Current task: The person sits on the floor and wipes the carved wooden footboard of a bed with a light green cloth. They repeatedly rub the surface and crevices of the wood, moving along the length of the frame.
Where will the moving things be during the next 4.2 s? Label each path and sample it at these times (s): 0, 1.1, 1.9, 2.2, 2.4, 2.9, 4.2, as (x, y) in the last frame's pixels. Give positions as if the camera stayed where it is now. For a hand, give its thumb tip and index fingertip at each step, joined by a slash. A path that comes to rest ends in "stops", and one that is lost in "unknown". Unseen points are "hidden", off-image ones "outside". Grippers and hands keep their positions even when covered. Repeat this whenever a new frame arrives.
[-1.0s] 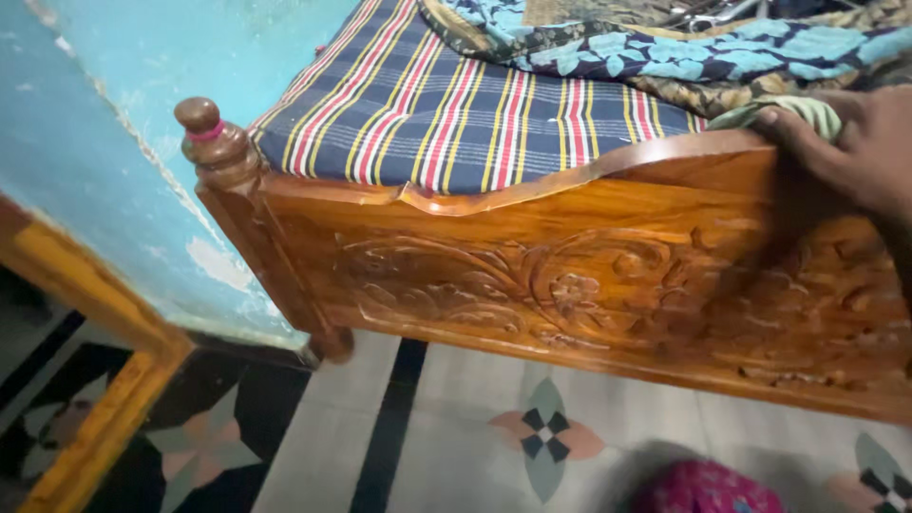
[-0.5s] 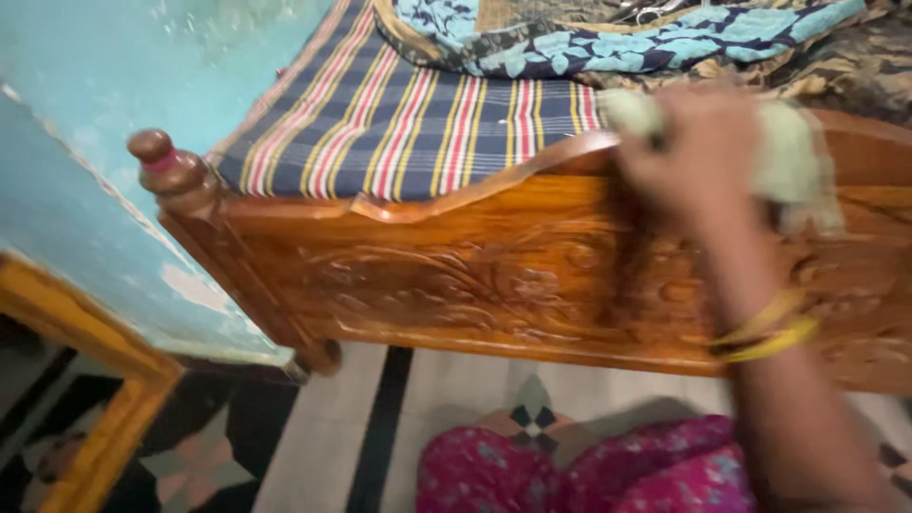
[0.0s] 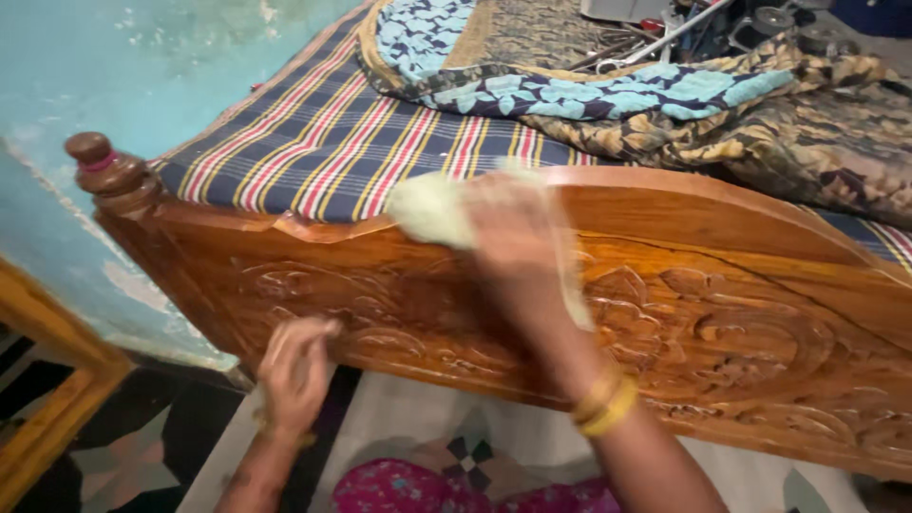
light green cloth: (463, 214) (733, 280) (706, 274) (712, 270) (697, 254) (715, 274) (521, 336)
left hand: (317, 340)/(329, 331) (433, 171)/(428, 191) (428, 176)/(423, 194) (431, 177)/(427, 192) (429, 178)/(427, 193) (427, 178)/(430, 192) (429, 183)/(434, 185)
right hand: (487, 237)/(482, 204) (716, 290)/(737, 277) (699, 304)/(712, 280) (702, 290)/(726, 274) (684, 284)/(703, 269) (686, 298)/(717, 278) (539, 343)/(543, 324)

